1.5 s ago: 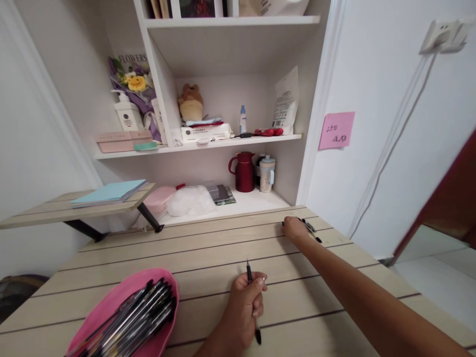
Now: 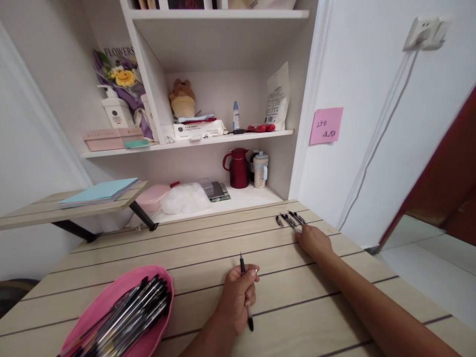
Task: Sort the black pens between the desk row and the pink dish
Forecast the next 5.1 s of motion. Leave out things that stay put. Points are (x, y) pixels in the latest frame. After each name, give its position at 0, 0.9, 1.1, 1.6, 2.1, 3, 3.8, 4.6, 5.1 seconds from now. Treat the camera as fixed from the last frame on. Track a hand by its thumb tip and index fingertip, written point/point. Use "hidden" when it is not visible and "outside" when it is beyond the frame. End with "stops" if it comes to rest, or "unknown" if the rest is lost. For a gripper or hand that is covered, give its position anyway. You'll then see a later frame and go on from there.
black pen with clear barrel: (246, 292) (247, 291) (247, 291) (245, 291) (246, 290) (247, 292) (246, 292) (247, 282) (265, 240)
left hand: (257, 272)/(255, 271) (257, 273)/(256, 271) (257, 272)/(255, 271) (254, 271)/(250, 273) (252, 270)/(250, 267) (253, 271)/(251, 269) (254, 271)/(251, 269) (237, 262)/(242, 263) (236, 260)/(245, 255)
right hand: (299, 234)/(302, 236) (299, 235)/(304, 236) (299, 233)/(304, 235) (255, 277)/(259, 278) (281, 239)/(280, 241) (284, 229)/(288, 232) (282, 226)/(287, 228) (262, 267)/(269, 282) (278, 257)/(278, 262)

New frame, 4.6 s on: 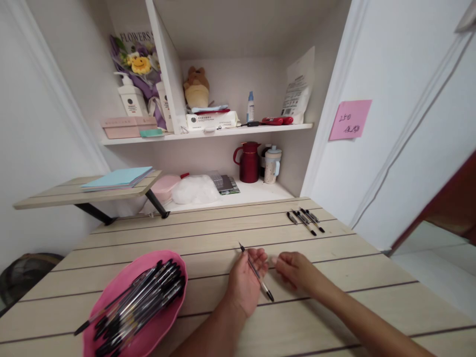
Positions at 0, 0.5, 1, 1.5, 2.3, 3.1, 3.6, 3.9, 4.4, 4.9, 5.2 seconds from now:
black pen with clear barrel: (257, 273) (275, 235) (292, 223) stops
black pen with clear barrel: hidden hidden hidden hidden hidden hidden (190, 283) (251, 298) (252, 297) (256, 306) (257, 303)
black and clear pen cap: hidden hidden hidden hidden hidden hidden (201, 259) (253, 269) (258, 265) hidden hidden
left hand: (248, 253)/(254, 254) (248, 251)/(256, 247) (252, 253)/(259, 249) (254, 255)/(260, 251) (180, 255)/(187, 253) (162, 325)/(144, 340) (195, 284)/(195, 285) (262, 278)/(258, 273) (262, 288)/(261, 279) (264, 290)/(269, 280) (264, 290)/(269, 282)
right hand: (273, 260)/(280, 274) (289, 251)/(288, 256) (300, 233)/(301, 233) (298, 237)/(301, 240) (265, 289)/(272, 299) (265, 296)/(274, 304) (257, 282)/(261, 297) (249, 250)/(246, 259) (258, 249)/(256, 253) unknown

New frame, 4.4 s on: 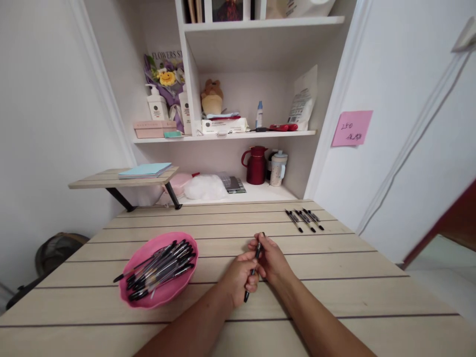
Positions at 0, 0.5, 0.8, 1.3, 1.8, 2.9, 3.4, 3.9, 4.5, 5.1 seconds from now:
black and clear pen cap: (260, 245) hidden hidden hidden hidden (280, 212) stops

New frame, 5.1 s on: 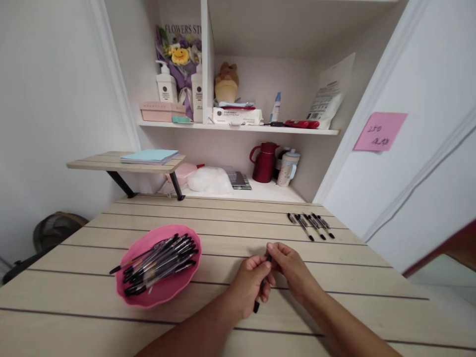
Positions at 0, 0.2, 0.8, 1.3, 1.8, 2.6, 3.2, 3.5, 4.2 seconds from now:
black pen with clear barrel: (263, 282) (264, 286) (266, 286) (265, 290) (264, 286) (267, 285) (261, 289) (264, 292) (261, 288)
right hand: (272, 243)/(269, 255) (270, 248)/(271, 259) (274, 248)/(270, 255) (274, 252)/(271, 259) (276, 253)/(269, 254) (288, 242)/(284, 238) (274, 254)/(270, 259) (281, 247)/(279, 249) (311, 233)/(312, 232)

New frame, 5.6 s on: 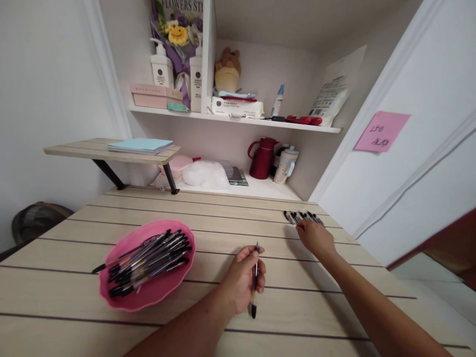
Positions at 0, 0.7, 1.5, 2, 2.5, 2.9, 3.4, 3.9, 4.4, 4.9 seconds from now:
black pen with clear barrel: (255, 281) (263, 239) (289, 222) stops
left hand: (260, 252)/(262, 252) (241, 239)/(245, 237) (249, 242)/(257, 243) (250, 242)/(257, 244) (265, 251)/(265, 249) (218, 242)/(220, 229) (151, 244)/(156, 238) (165, 242)/(168, 240) (163, 243)/(167, 239) (158, 241)/(161, 240)
right hand: (300, 228)/(299, 230) (272, 254)/(273, 261) (294, 230)/(296, 234) (294, 231)/(297, 235) (276, 302)/(280, 311) (275, 325)/(276, 335) (305, 249)/(306, 255) (294, 231)/(294, 233) (295, 233)/(296, 235) (295, 236)/(299, 236)

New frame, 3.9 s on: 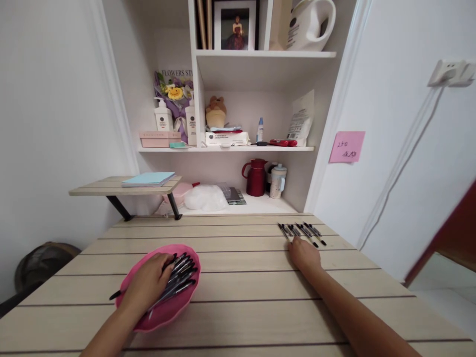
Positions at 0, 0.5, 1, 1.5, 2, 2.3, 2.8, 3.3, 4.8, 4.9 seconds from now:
black and clear pen cap: hidden hidden hidden hidden (252, 262) (257, 261) (271, 249) (269, 240) (278, 229) (278, 229)
left hand: (174, 265)/(177, 263) (172, 265)/(175, 262) (168, 264)/(170, 264) (166, 274)/(169, 274) (258, 272)/(254, 276) (265, 275)/(263, 277) (264, 282)/(265, 273) (262, 275)/(262, 270) stops
right hand: (293, 244)/(295, 246) (294, 246)/(297, 248) (294, 249)/(299, 249) (263, 292)/(272, 303) (254, 249)/(250, 251) (257, 250)/(255, 253) (275, 242)/(272, 243) (264, 243)/(265, 241) (289, 242)/(294, 243) (291, 243)/(295, 243)

